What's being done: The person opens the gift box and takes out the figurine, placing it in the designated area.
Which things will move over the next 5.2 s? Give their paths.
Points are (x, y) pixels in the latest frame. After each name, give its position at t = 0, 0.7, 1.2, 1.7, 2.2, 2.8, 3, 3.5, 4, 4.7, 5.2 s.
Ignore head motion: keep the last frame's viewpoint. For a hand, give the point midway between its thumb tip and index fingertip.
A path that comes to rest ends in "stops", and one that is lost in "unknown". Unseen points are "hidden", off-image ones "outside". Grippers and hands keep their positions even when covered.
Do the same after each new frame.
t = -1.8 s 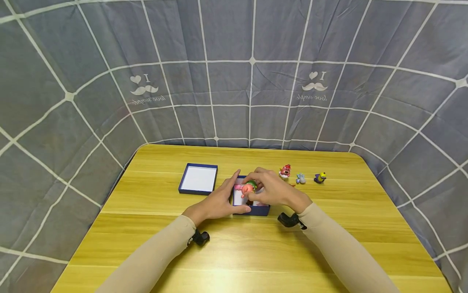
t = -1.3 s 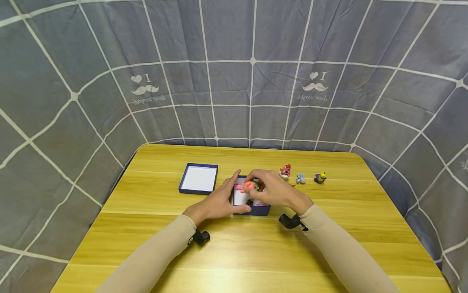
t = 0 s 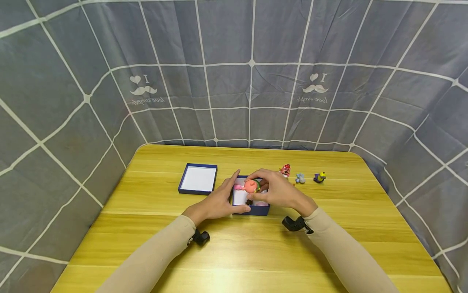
pink and green pig figurine: (252, 186) (257, 183) (265, 179) (273, 177) (280, 179) (288, 178) (291, 177) (297, 177) (303, 177) (309, 181) (307, 187)
right hand: (245, 190) (250, 185) (259, 182) (267, 179) (276, 179) (285, 177) (288, 176) (293, 175) (300, 175) (305, 179) (302, 184)

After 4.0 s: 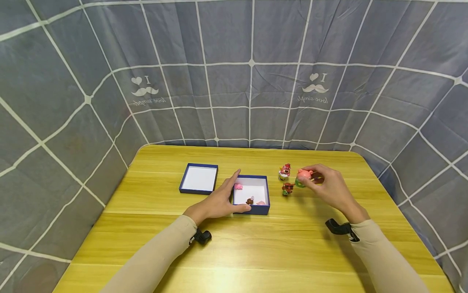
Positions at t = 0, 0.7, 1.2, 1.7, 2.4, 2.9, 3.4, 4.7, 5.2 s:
pink and green pig figurine: (303, 177) (308, 181) (307, 187) stops
right hand: (300, 175) (304, 179) (302, 184) (301, 186) (301, 186) (302, 185) (303, 183) (293, 177) (275, 182)

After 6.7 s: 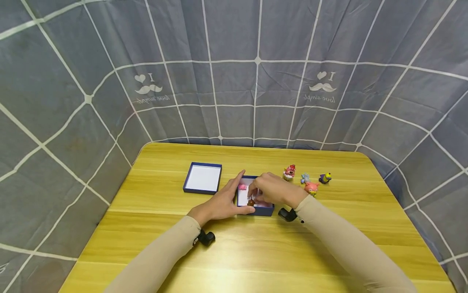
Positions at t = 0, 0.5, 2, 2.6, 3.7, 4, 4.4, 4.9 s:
brown animal figurine: (252, 203) (252, 202) (250, 202) (249, 200) (249, 197) (251, 195) (255, 193) (260, 192)
right hand: (250, 199) (250, 199) (247, 201) (247, 196) (247, 195) (250, 195) (254, 192) (259, 194)

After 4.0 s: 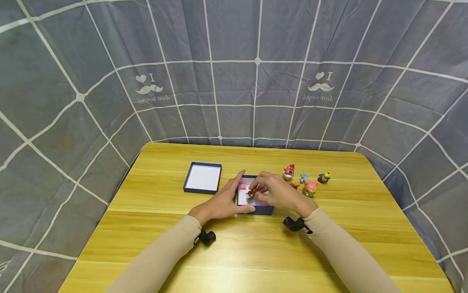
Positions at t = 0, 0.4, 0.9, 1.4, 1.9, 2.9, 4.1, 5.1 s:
brown animal figurine: (252, 193) (256, 191) (261, 190) (265, 189) (271, 189) (283, 189) (292, 193) (303, 197)
right hand: (251, 193) (255, 190) (260, 192) (264, 191) (270, 190) (281, 191) (291, 194) (300, 194)

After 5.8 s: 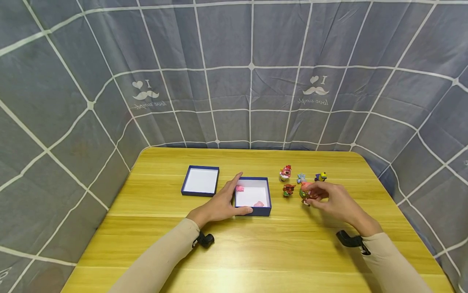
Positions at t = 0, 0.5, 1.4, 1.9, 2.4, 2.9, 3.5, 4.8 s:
brown animal figurine: (309, 199) (319, 198) (324, 194) stops
right hand: (304, 197) (311, 196) (321, 192) (322, 190) (322, 191) (320, 191) (322, 190) (302, 184)

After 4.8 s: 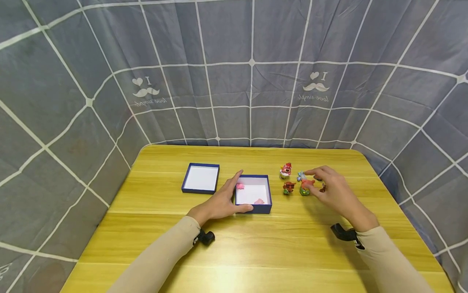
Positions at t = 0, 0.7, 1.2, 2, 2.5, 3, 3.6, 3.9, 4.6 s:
right hand: (302, 181) (278, 184) (258, 189) (254, 200) (255, 205) (253, 206) (252, 206) (251, 205) (249, 201)

